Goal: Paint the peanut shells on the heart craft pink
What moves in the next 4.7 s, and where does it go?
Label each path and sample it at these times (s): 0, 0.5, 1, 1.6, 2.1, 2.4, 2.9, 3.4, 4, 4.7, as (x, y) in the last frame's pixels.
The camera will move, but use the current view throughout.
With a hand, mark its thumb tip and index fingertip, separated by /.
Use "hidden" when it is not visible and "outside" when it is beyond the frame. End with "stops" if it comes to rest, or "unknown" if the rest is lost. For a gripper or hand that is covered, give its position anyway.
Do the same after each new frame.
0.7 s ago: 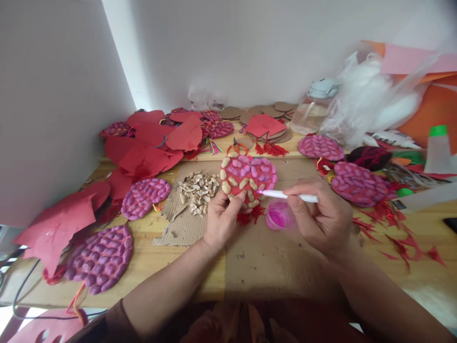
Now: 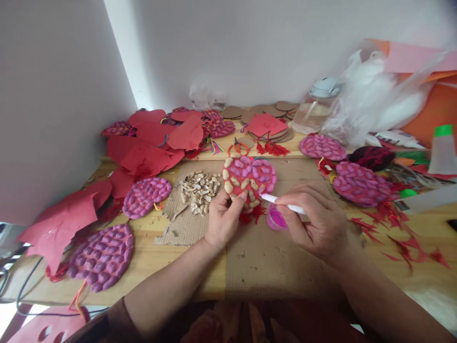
white paint brush pen with pink tip: (283, 203) (283, 201) (289, 197) (289, 195) (299, 189) (297, 190) (292, 193) (300, 189) (302, 188) (295, 192)
right hand: (281, 203)/(280, 207) (280, 203)/(279, 206) (287, 198)/(285, 199) (290, 197)/(290, 194) (298, 191)/(296, 189) (296, 193)/(294, 189) (294, 193)/(292, 190) (301, 188)/(298, 187) (304, 187)/(300, 186) (295, 194)/(293, 192)

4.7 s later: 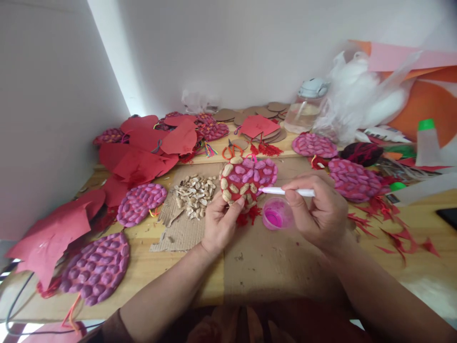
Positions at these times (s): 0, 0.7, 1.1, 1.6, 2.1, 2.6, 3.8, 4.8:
white paint brush pen with pink tip: (287, 191) (288, 192) (297, 195) (293, 197) (295, 196) (304, 197) (283, 211) (283, 210)
right hand: (287, 193)/(285, 191) (289, 192)/(287, 190) (297, 196)/(296, 192) (292, 199)/(292, 197) (293, 196)/(293, 199) (302, 196)/(302, 194) (280, 210)/(279, 214) (280, 209)/(280, 212)

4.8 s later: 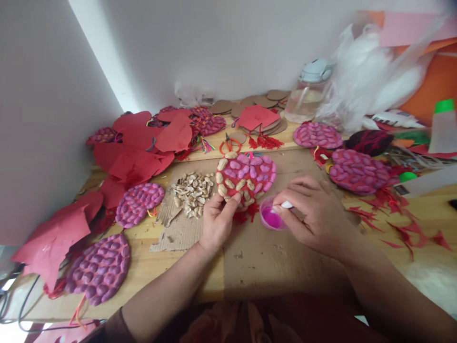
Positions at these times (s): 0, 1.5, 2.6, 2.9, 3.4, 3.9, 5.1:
white paint brush pen with pink tip: (283, 207) (293, 195) (297, 189) stops
right hand: (280, 206)/(280, 209) (291, 198)/(289, 194) (297, 193)/(294, 188) stops

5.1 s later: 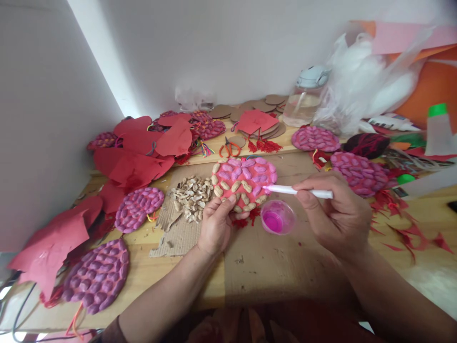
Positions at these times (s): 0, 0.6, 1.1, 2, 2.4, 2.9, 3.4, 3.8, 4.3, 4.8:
white paint brush pen with pink tip: (298, 191) (288, 210) (279, 214) (292, 196) (292, 196) (294, 197) (303, 191) (301, 194) (306, 192) (283, 211)
right hand: (297, 195)/(294, 190) (283, 207)/(286, 211) (277, 214)/(279, 219) (294, 198)/(290, 194) (293, 198)/(289, 194) (293, 201)/(291, 198) (302, 195)/(300, 190) (298, 196)/(295, 192) (303, 194)/(301, 191) (280, 211)/(279, 214)

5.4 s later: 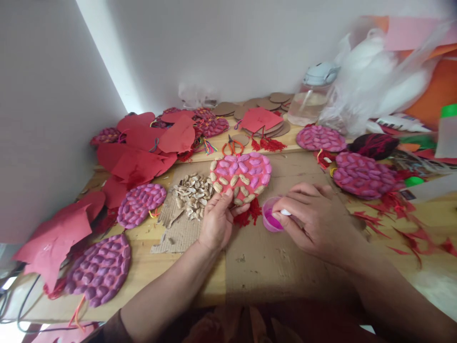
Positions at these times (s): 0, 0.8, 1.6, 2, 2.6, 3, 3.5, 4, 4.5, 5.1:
white paint brush pen with pink tip: (283, 212) (303, 194) (302, 194) (296, 199) (299, 196) (297, 198) (302, 193) (293, 199) (297, 196) (289, 203)
left hand: (235, 190)/(233, 193) (240, 190)/(237, 190) (241, 194)/(239, 191) (241, 194)/(240, 191) (237, 192)/(237, 193) (237, 191)/(236, 195) (239, 192)/(236, 193) (241, 194)/(240, 192) stops
right hand: (280, 212)/(280, 217) (301, 200)/(300, 190) (297, 202)/(297, 193) (294, 203)/(293, 196) (296, 202)/(294, 195) (295, 202)/(295, 194) (297, 201)/(296, 194) (291, 204)/(289, 197) (294, 199)/(293, 196) (290, 203)/(288, 204)

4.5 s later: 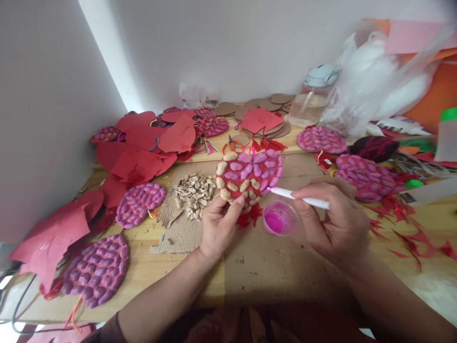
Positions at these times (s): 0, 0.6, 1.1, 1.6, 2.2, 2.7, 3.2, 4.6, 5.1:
white paint brush pen with pink tip: (298, 197) (290, 204) (301, 197) (301, 196) (305, 199) (300, 198) (290, 203) (285, 217) (284, 213)
right hand: (295, 200)/(294, 198) (291, 205)/(289, 205) (294, 202)/(296, 196) (295, 200)/(295, 196) (297, 203)/(296, 197) (296, 204)/(294, 200) (290, 207)/(288, 201) (281, 217)/(284, 218) (282, 215)/(281, 214)

